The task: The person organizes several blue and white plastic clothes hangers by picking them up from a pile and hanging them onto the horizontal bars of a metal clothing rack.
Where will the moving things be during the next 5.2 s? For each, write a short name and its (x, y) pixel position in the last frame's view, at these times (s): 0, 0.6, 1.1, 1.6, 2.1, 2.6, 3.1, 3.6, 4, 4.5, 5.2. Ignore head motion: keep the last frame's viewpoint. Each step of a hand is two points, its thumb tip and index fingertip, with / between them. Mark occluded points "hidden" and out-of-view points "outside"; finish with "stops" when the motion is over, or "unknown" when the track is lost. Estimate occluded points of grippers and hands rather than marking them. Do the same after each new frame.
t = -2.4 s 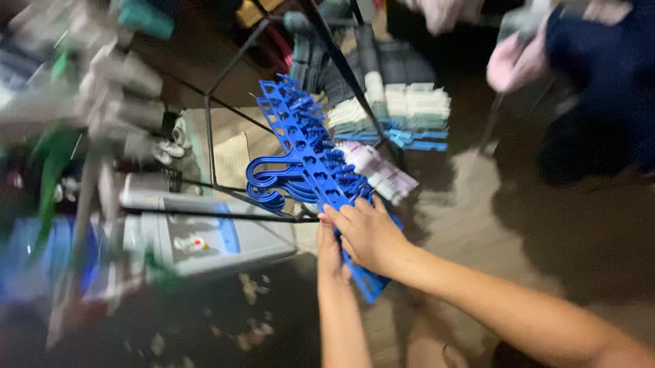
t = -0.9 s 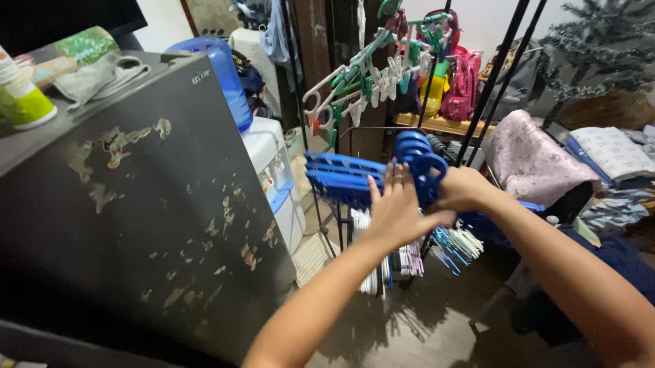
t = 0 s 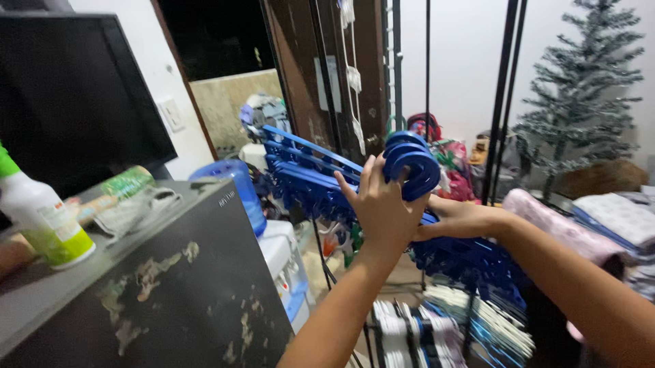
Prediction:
blue clip hanger: (399, 199) (534, 130) (571, 115) (422, 144) (527, 80) (523, 98) (516, 109) (580, 99) stops
blue clip hanger: (399, 206) (411, 178) (433, 178) (362, 222) (364, 227) (388, 201) (402, 205) (381, 211) (394, 185) (412, 167) (401, 145)
blue clip hanger: (399, 212) (411, 184) (433, 183) (365, 228) (369, 229) (394, 205) (404, 209) (386, 214) (404, 191) (427, 175) (451, 169)
blue clip hanger: (399, 217) (411, 188) (432, 188) (362, 235) (369, 233) (395, 210) (404, 214) (387, 219) (406, 199) (428, 182) (453, 178)
blue clip hanger: (399, 222) (411, 193) (431, 193) (359, 241) (369, 238) (396, 214) (404, 218) (388, 223) (408, 206) (429, 189) (455, 186)
left hand: (431, 187)/(407, 168) (430, 152)/(415, 141) (439, 145)/(414, 148) (324, 169)/(314, 165) (372, 180)/(343, 181) (417, 156)/(372, 161) (430, 163)/(392, 172) (397, 159)/(373, 170) (420, 161)/(411, 148) (440, 159)/(435, 128) (482, 131)/(410, 91)
right hand: (417, 236)/(412, 196) (427, 165)/(403, 156) (424, 160)/(429, 158) (345, 169)/(346, 170) (415, 127)/(409, 132) (429, 134)/(425, 144) (421, 144)/(420, 150) (432, 128)/(429, 112) (424, 184)/(411, 185) (433, 153)/(426, 151) (421, 124)/(418, 125)

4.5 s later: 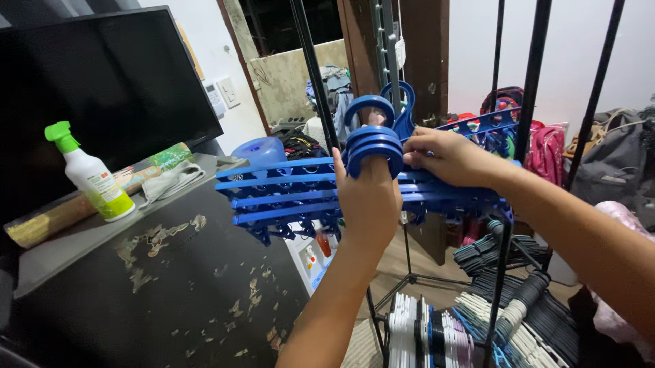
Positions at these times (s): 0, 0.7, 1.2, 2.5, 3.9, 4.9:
blue clip hanger: (368, 176) (372, 147) (401, 48) (384, 132) (394, 124) hidden
blue clip hanger: (368, 190) (367, 194) (363, 218) (323, 162) (372, 88) (385, 112)
blue clip hanger: (368, 198) (369, 208) (361, 232) (321, 172) (289, 141) (345, 144)
blue clip hanger: (368, 206) (366, 213) (348, 232) (325, 177) (304, 150) (352, 153)
left hand: (393, 172)/(382, 138) (391, 155)/(337, 97) (385, 202)/(364, 115) (374, 108)/(333, 128) (336, 74)/(317, 41) (394, 80)/(359, 48)
right hand: (407, 160)/(404, 156) (394, 125)/(400, 123) (442, 26)/(455, 19) (406, 112)/(412, 112) (410, 87)/(411, 94) (401, 147)/(397, 141)

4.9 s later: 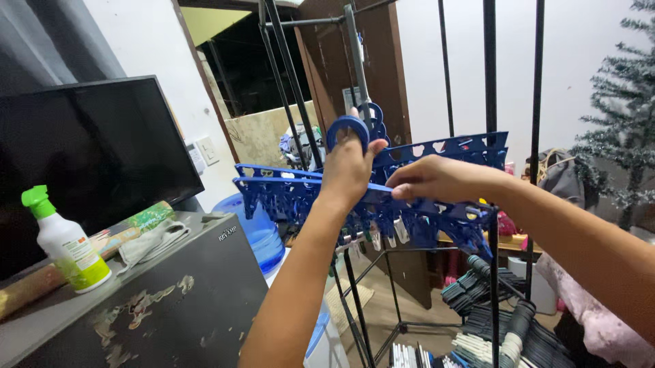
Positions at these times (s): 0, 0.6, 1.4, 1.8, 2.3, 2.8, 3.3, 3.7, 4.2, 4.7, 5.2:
blue clip hanger: (356, 192) (355, 182) (359, 107) (353, 119) (349, 119) (365, 147) (365, 147) (365, 147) (365, 147) (365, 147) hidden
blue clip hanger: (353, 201) (352, 189) (340, 200) (346, 210) (348, 200) (342, 181) (372, 117) (351, 102) (332, 119) (366, 134) (364, 139)
left hand: (386, 137)/(352, 113) (378, 145)/(367, 129) (372, 156)/(353, 144) (352, 146)/(340, 134) (356, 137)/(336, 130) (355, 125)/(333, 117) (366, 115)/(344, 99) (327, 121)/(313, 107) (296, 122)/(280, 117) (328, 136)/(306, 128) (333, 154)/(304, 143)
right hand: (397, 192)/(390, 188) (391, 172)/(398, 178) (405, 119)/(399, 124) (387, 122)/(387, 128) (373, 122)/(375, 131) (398, 133)/(390, 120) (412, 113)/(417, 121) (384, 93)/(389, 105) (367, 110)/(369, 115) (412, 124)/(423, 121) (429, 129)/(432, 108)

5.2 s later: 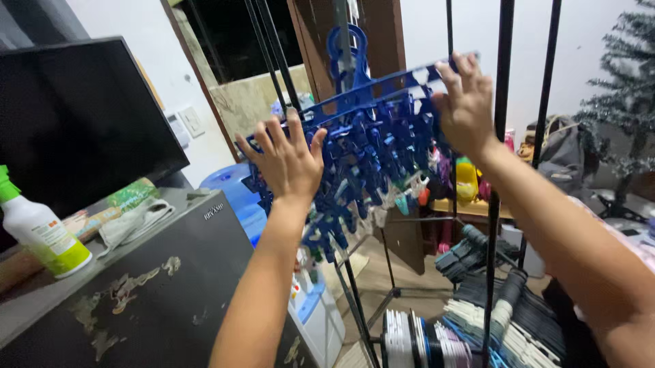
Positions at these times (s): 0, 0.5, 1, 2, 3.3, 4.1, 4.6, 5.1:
blue clip hanger: (358, 105) (366, 105) (378, 115) (371, 110) stops
white multi-bar pants hanger: hidden hidden hidden (423, 366) (423, 366) outside outside outside
white multi-bar pants hanger: hidden hidden hidden (419, 366) (419, 366) outside outside outside
left hand: (321, 124)/(288, 111) (308, 134)/(289, 130) (348, 126)/(343, 111) (380, 363)/(389, 331) outside outside outside outside
right hand: (432, 92)/(436, 67) (395, 125)/(403, 102) (401, 105)/(406, 89) (420, 296)/(419, 276) outside outside outside outside

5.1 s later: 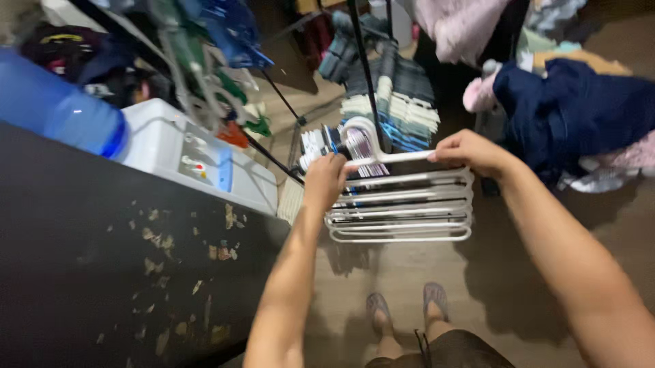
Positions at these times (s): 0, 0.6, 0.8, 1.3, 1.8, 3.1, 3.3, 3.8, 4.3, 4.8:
white multi-bar pants hanger: (399, 194) (271, 84) outside outside outside hidden hidden hidden hidden hidden
white multi-bar pants hanger: (399, 204) (285, 109) (180, 5) (84, 21) (205, 50) (280, 16) (272, 27) (250, 5) outside outside
left hand: (353, 167)/(343, 165) outside outside outside outside outside outside unknown
right hand: (431, 156)/(433, 164) outside outside outside unknown

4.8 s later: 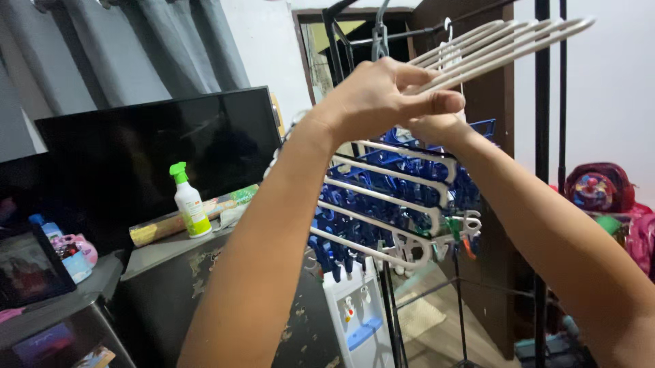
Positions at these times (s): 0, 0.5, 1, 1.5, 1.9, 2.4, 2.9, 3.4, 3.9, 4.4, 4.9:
white multi-bar pants hanger: (450, 66) (403, 165) (411, 162) (415, 166) (425, 163) (414, 163) (437, 162) (426, 138) (427, 114) (423, 150) (395, 138)
white multi-bar pants hanger: (368, 194) (423, 184) (423, 184) (423, 184) (429, 179) (415, 179) (424, 177) (426, 165) (397, 179) stops
left hand: (459, 114)/(446, 93) (429, 251)/(427, 192) (383, 159)/(333, 133) (397, 188)/(376, 168) (381, 191)/(364, 168) (401, 218)/(384, 193) (423, 230)/(404, 218) (414, 200)/(380, 187) (362, 191)/(340, 191) (358, 215)/(339, 189) (345, 187)/(335, 168)
right hand: (399, 109)/(405, 114) (516, 140)/(495, 127) (487, 215)/(502, 194) (448, 221)/(451, 213) (470, 217)/(478, 209) (455, 229)/(445, 223) (461, 231)/(454, 231) (449, 218)/(444, 220) (468, 240)/(476, 225) (466, 104)/(480, 92) (437, 81)/(451, 64)

